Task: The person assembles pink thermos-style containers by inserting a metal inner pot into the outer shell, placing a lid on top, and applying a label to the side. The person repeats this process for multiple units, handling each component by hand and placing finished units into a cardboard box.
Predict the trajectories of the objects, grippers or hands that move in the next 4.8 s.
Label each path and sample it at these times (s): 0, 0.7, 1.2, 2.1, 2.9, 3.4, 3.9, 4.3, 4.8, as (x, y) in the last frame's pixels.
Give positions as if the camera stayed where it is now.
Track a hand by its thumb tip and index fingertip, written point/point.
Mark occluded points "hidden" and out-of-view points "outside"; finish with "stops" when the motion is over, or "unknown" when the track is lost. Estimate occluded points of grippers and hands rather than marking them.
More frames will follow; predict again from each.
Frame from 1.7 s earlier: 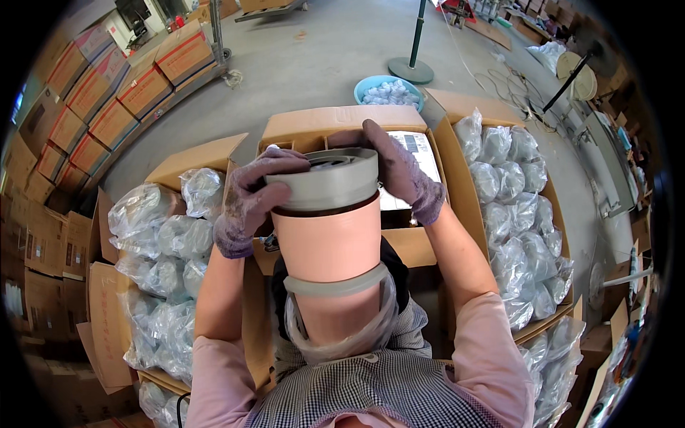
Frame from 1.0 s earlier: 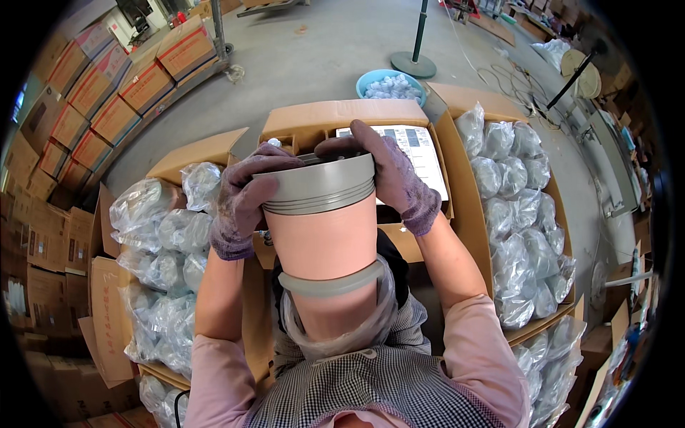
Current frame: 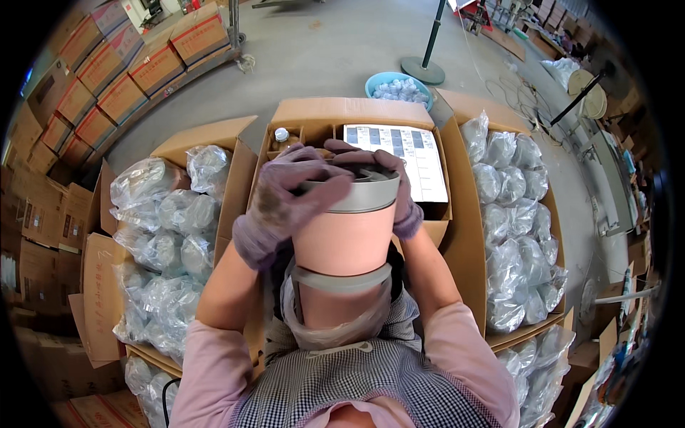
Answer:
pink thermos shell: (342, 248) (332, 240) (361, 266) (340, 234) (339, 332) (384, 298) (390, 263) (364, 273) (317, 315)
gray thermos end cap: (351, 188) (331, 175) (349, 182) (335, 173) (342, 289) (429, 255) (417, 180) (384, 186) (332, 216)
clear plastic bag: (337, 330) (337, 330) (337, 330) (337, 330) (338, 348) (339, 359) (353, 354) (324, 345) (263, 335)
left hand: (338, 190)/(339, 177) (311, 178)/(317, 145) (380, 192)/(378, 172) (289, 171)/(298, 142) (342, 213)/(349, 189) (337, 262)/(332, 238) (354, 286)/(322, 243) (304, 299)/(306, 282) (160, 147)/(175, 106)
right hand: (383, 150)/(337, 156) (389, 126)/(347, 137) (375, 156)/(343, 158) (364, 158)/(340, 140) (356, 283)/(307, 257) (430, 255)/(435, 223) (423, 183)/(418, 173) (371, 156)/(381, 168) (350, 236)/(332, 216)

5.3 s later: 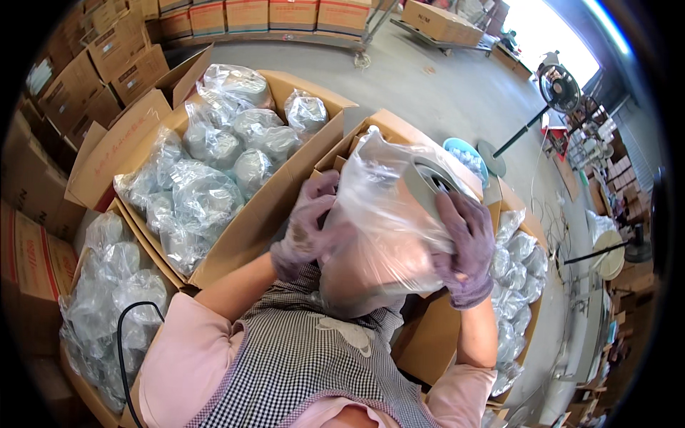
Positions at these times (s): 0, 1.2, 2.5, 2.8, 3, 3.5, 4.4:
pink thermos shell: (380, 246) (237, 79) hidden hidden hidden hidden hidden
gray thermos end cap: (437, 193) (217, 75) hidden hidden hidden hidden hidden
clear plastic bag: (380, 219) (239, 68) hidden hidden hidden hidden hidden
pink thermos shell: hidden hidden hidden hidden (233, 86) (241, 99) (231, 64)
clear plastic bag: hidden hidden hidden hidden (225, 91) (234, 104) (203, 85)
left hand: (343, 222)/(346, 202) (271, 93)/(267, 94) (294, 152)/(293, 149) (293, 109)/(296, 107) (255, 102)/(251, 102) (264, 112)/(259, 112) (210, 99)/(211, 100)
right hand: (435, 245)/(454, 195) (310, 181)/(307, 166) (324, 216)/(322, 206) (328, 221)/(325, 210) (325, 219)/(321, 208) (325, 223)/(323, 213) (345, 155)/(339, 153)

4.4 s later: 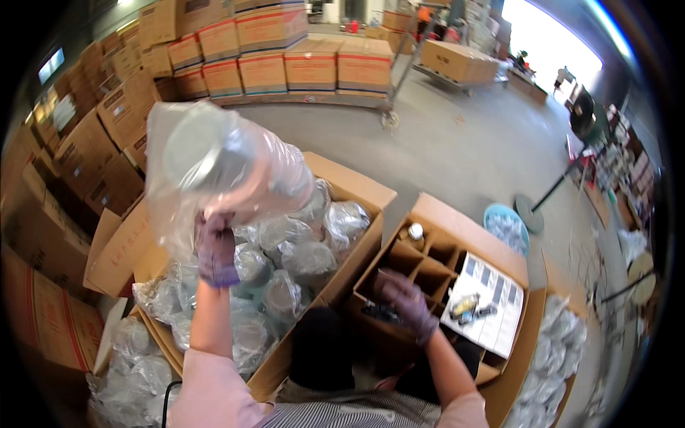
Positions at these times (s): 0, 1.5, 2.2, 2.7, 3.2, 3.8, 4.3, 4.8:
pink thermos shell: (244, 171) (465, 396) (481, 384) (471, 385) (466, 393) (466, 378) (466, 376) (468, 382)
gray thermos end cap: (201, 150) (513, 356) (519, 349) (510, 339) (510, 339) (507, 332) (505, 331) (511, 339)
clear plastic bag: (219, 177) (372, 399) (388, 402) stops
small yellow-handled knife: (464, 305) (464, 305) (472, 293) (461, 360) (472, 375) (365, 304) (378, 312) (405, 295)
black oval sticker: hidden (485, 400) (492, 395) (485, 381) (489, 387) (382, 307) hidden hidden
left hand: (225, 221)/(226, 222) (395, 318)/(392, 306) (472, 292)/(466, 279) (459, 358)/(469, 347) (465, 379)/(477, 373) (375, 306)/(360, 301) (397, 322)/(374, 306) (414, 294)/(405, 292)
right hand: (390, 285)/(382, 277) (532, 372)/(526, 363) (543, 369)/(527, 356) (526, 349)/(525, 345) (526, 350)/(526, 347) (534, 341)/(523, 336) (531, 337)/(521, 337) (542, 328)/(523, 339)

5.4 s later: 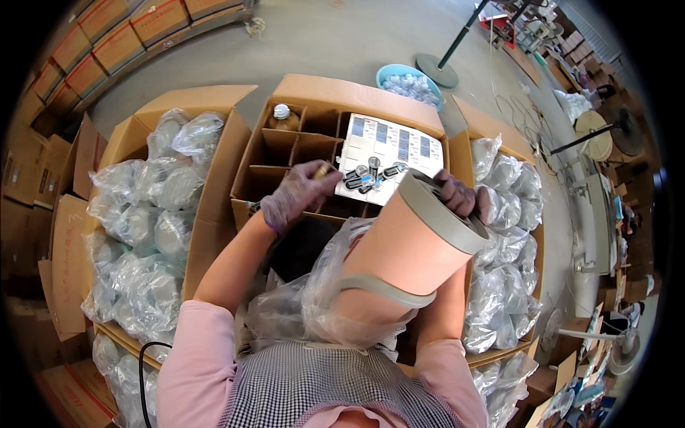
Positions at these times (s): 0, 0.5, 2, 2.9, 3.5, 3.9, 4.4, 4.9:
pink thermos shell: (396, 262) (376, 245) (356, 268) (347, 265) (385, 260) (393, 260) (388, 257) (383, 253)
gray thermos end cap: (444, 209) (417, 187) (379, 196) (363, 195) (422, 208) (432, 205) (433, 202) (421, 196)
clear plastic bag: (316, 300) (333, 311) stops
small yellow-handled knife: (321, 171) (311, 273) (362, 259) (350, 263) (333, 163) (338, 170) (288, 148) (285, 161)
small blue sticker: hidden (418, 253) outside outside (353, 184) (344, 173) stops
left hand: (340, 179)/(337, 181) (336, 272)/(340, 234) (375, 260)/(353, 277) (350, 264)/(333, 268) (344, 165)/(329, 159) (355, 178)/(330, 163) (294, 151)/(284, 149) (294, 170)/(281, 147)
right hand: (472, 191)/(459, 177) (487, 167)/(470, 155) (409, 181)/(398, 187) (390, 180)/(379, 179) (461, 214)/(443, 211) (490, 214)/(453, 210) (492, 213)/(452, 208) (471, 203)/(444, 198)

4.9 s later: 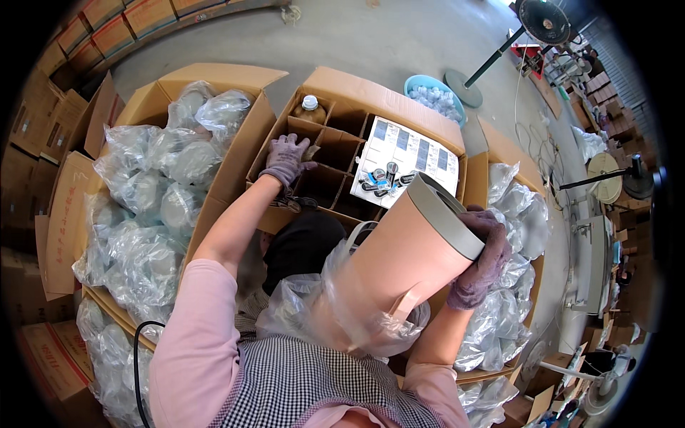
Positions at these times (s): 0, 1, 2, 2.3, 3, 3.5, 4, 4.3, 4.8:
pink thermos shell: (396, 262) (365, 253) (379, 231) (379, 231) (379, 231) (379, 231) (379, 231) (379, 231) (373, 257)
gray thermos end cap: (446, 214) (387, 187) (412, 154) (412, 154) (412, 154) (412, 154) (412, 154) (412, 154) (398, 164)
white sheet of labels: (409, 164) (409, 164) (403, 178) (402, 177) (402, 180) (402, 180) (408, 181) (416, 187) (416, 187)
white barcode label: hidden hidden (417, 157) (417, 157) (415, 162) (417, 159) (430, 158) (351, 72) (407, 217)
left hand: (315, 163)/(306, 139) (372, 170)/(375, 170) (402, 172)/(408, 155) (400, 173)/(406, 158) (406, 171)/(409, 165) (401, 172)/(407, 169) (415, 161)/(418, 155) (327, 77)/(327, 78) (380, 200)/(376, 194)
right hand: (491, 229)/(466, 219) (438, 163)/(393, 182) (408, 177)/(424, 159) (407, 179)/(420, 162) (409, 177)/(416, 171) (404, 186)/(417, 165) (411, 190)/(429, 162) (457, 160)/(444, 134) (423, 180)/(412, 157)

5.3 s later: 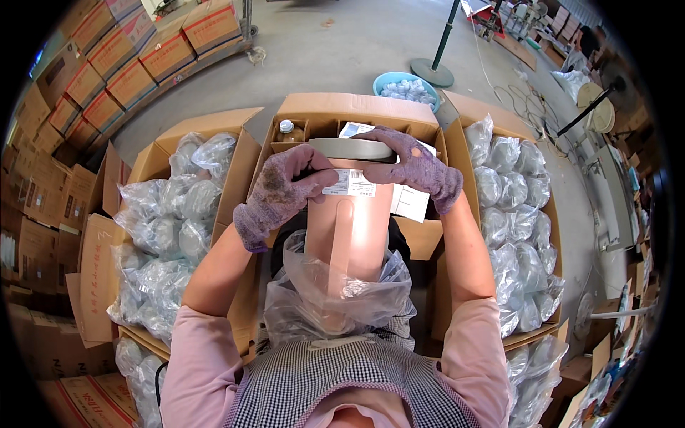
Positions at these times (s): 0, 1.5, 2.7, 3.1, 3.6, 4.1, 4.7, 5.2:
pink thermos shell: (348, 230) (365, 234) (338, 206) stops
gray thermos end cap: (350, 150) (372, 155) (339, 118) (337, 99) (369, 115) (355, 123) (335, 112) (359, 130)
clear plastic bag: (342, 297) (344, 296) (330, 288) stops
white barcode label: (349, 183) (365, 189) hidden hidden hidden hidden hidden hidden
left hand: (331, 180)/(328, 176) (345, 254)/(332, 218) (280, 155)/(291, 100) (319, 119)/(317, 104) (348, 150)/(347, 117) (351, 158)/(353, 126) (320, 133)/(330, 119) (360, 161)/(365, 136)
right hand: (364, 175)/(358, 141) (366, 179)/(369, 139) (398, 111)/(374, 88) (377, 78)/(386, 66) (367, 118)/(362, 102) (357, 137)/(349, 114) (335, 122)/(344, 89) (345, 148)/(343, 121)

